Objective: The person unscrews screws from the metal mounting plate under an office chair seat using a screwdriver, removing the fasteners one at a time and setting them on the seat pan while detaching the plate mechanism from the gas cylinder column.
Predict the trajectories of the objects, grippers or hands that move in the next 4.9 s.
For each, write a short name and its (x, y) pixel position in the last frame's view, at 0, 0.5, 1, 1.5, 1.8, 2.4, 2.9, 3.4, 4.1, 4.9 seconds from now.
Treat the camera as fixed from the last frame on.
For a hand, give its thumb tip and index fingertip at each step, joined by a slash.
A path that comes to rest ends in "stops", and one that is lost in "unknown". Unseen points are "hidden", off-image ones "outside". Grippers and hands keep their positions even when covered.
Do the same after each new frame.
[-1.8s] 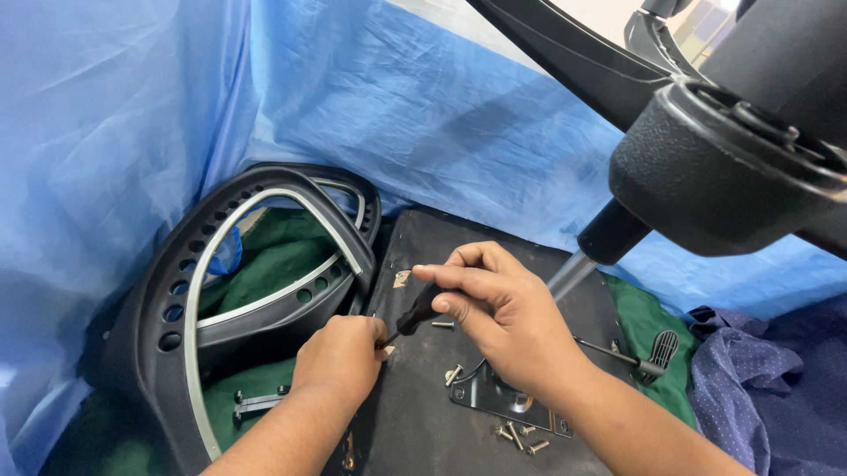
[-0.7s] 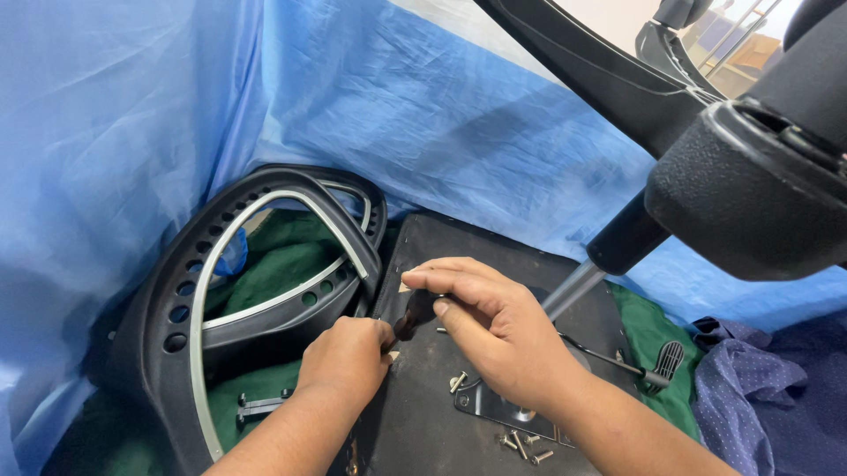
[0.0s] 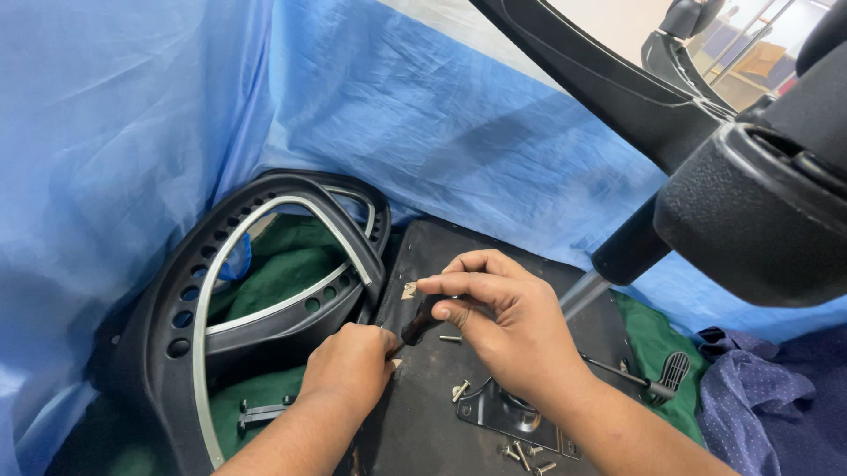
black-handled screwdriver: (421, 321) (426, 321) (429, 311) (438, 298) (427, 300) (415, 292) (423, 295) (412, 288) (397, 289) (412, 291)
left hand: (391, 370)/(396, 354) (389, 372)/(389, 363) (444, 340)/(432, 283) (459, 317)/(465, 240) (454, 311)/(466, 261) (431, 292)/(443, 260) (455, 291)/(460, 265) (443, 286)/(427, 269) (423, 281)/(427, 257) (445, 289)/(416, 283)
right hand: (437, 313)/(421, 285) (461, 317)/(430, 293) (455, 308)/(440, 278) (455, 307)/(445, 274) (519, 313)/(512, 288) (511, 340)/(505, 340) (514, 341)/(503, 339) stops

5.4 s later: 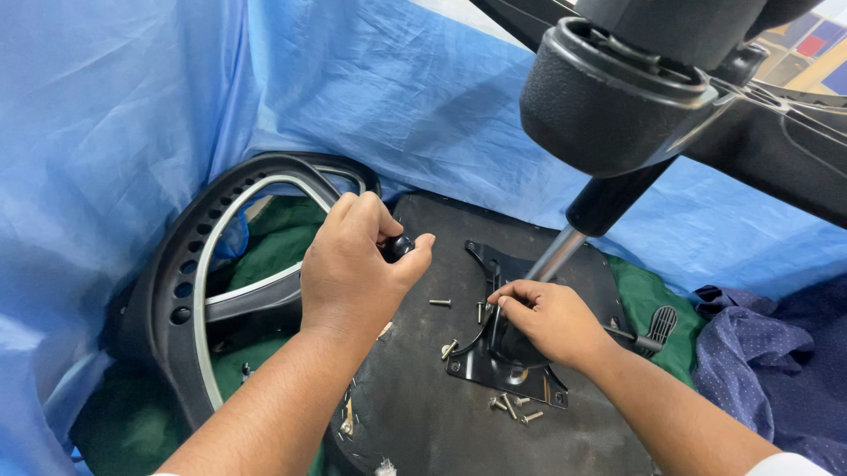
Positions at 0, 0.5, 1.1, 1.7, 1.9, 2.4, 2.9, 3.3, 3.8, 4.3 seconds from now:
black-handled screwdriver: (397, 250) (384, 250) (384, 268) (379, 270) (383, 256) (394, 233) (406, 240) (400, 252) (397, 238) hidden
left hand: (427, 242)/(389, 241) (414, 234)/(393, 236) (385, 233)/(408, 237) (410, 233)/(389, 223) (417, 234)/(402, 230) (420, 213)/(426, 225) (434, 233)/(423, 225) (435, 247)/(418, 242) (424, 219)/(431, 242) (429, 230)/(442, 241)

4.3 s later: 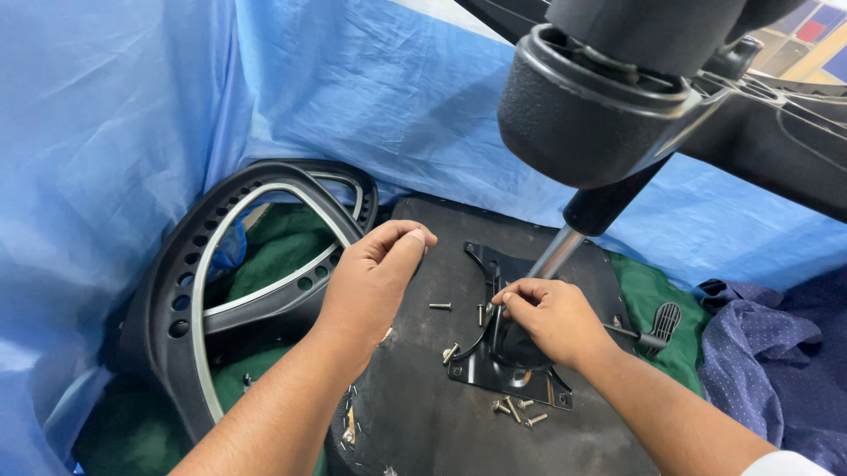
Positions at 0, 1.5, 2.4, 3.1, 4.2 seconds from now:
black-handled screwdriver: hidden (406, 295) (434, 265) (407, 256) (405, 240)
left hand: (423, 236)/(437, 246) (456, 293)/(409, 296) (455, 267)/(455, 269) (437, 257)/(402, 261) (414, 242)/(426, 250)
right hand: (507, 299)/(498, 304) (521, 297)/(519, 305) (513, 308)/(519, 312) stops

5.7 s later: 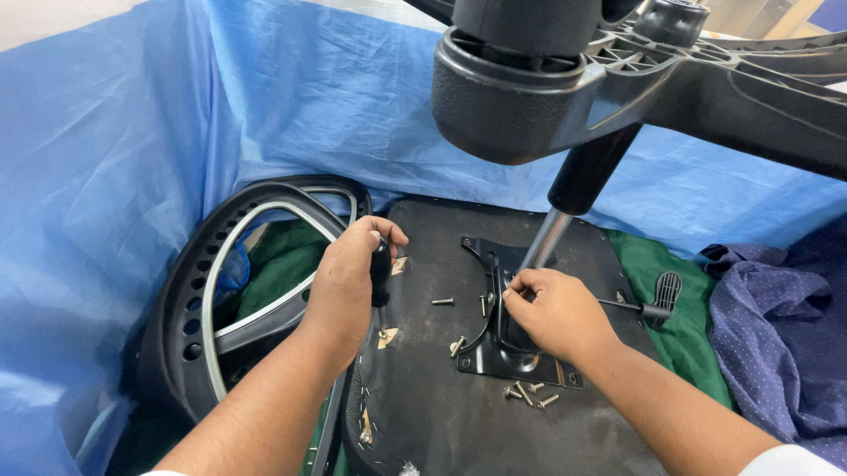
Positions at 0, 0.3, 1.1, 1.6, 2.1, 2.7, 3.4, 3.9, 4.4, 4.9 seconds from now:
black-handled screwdriver: (380, 275) (386, 282) (393, 283) (391, 292) (395, 282) (404, 262) (393, 286) (392, 279) (386, 280) (386, 273)
left hand: (371, 238)/(402, 251) (396, 235)/(394, 252) (406, 239)/(419, 251) (404, 234)/(409, 275) (398, 243)/(413, 262) (428, 254)/(412, 263) (402, 223)/(412, 244) (413, 243)/(416, 251) (417, 252)/(413, 267) (390, 230)/(417, 241)

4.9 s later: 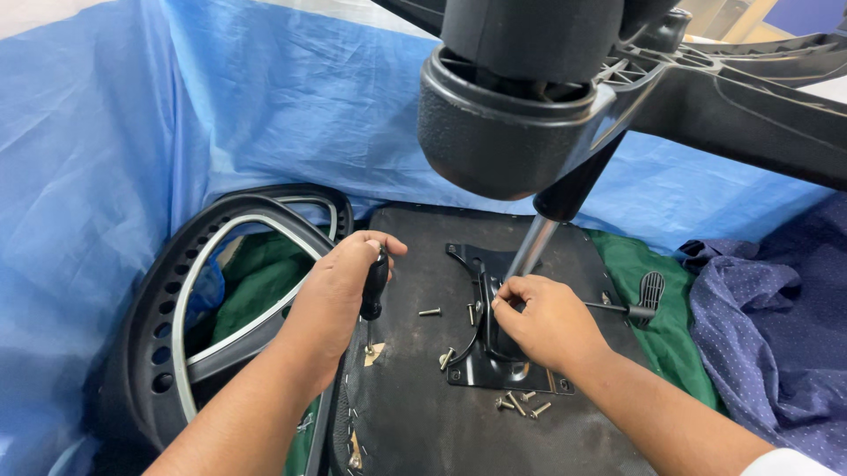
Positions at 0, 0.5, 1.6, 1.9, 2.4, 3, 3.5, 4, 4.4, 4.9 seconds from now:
black-handled screwdriver: (373, 288) (380, 282) (372, 270) (367, 269) (377, 289) (375, 286) (370, 272) (375, 283) (378, 274) (361, 272)
left hand: (376, 244)/(404, 253) (406, 251)/(394, 258) (407, 246)/(426, 246) (398, 243)/(413, 264) (379, 253)/(404, 253) (410, 258)/(380, 253) (421, 249)/(414, 257) (361, 240)/(402, 239) (400, 259)/(383, 249) (411, 250)/(410, 244)

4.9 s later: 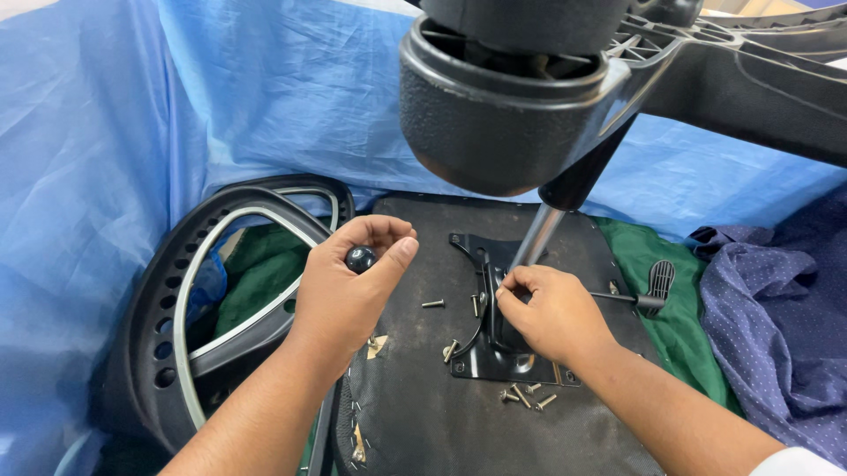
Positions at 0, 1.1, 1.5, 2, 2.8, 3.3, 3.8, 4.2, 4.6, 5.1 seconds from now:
black-handled screwdriver: (361, 263) (374, 270) (368, 264) (381, 282) (368, 275) (374, 266) (389, 275) (398, 271) (396, 276) (383, 267)
left hand: (412, 241)/(411, 235) (407, 265)/(374, 266) (399, 252)/(392, 254) (374, 235)/(395, 261) (403, 265)/(381, 267) (419, 245)/(410, 262) (385, 253)/(411, 255) (434, 261)/(400, 261) (437, 267)/(411, 272) (424, 262)/(395, 278)

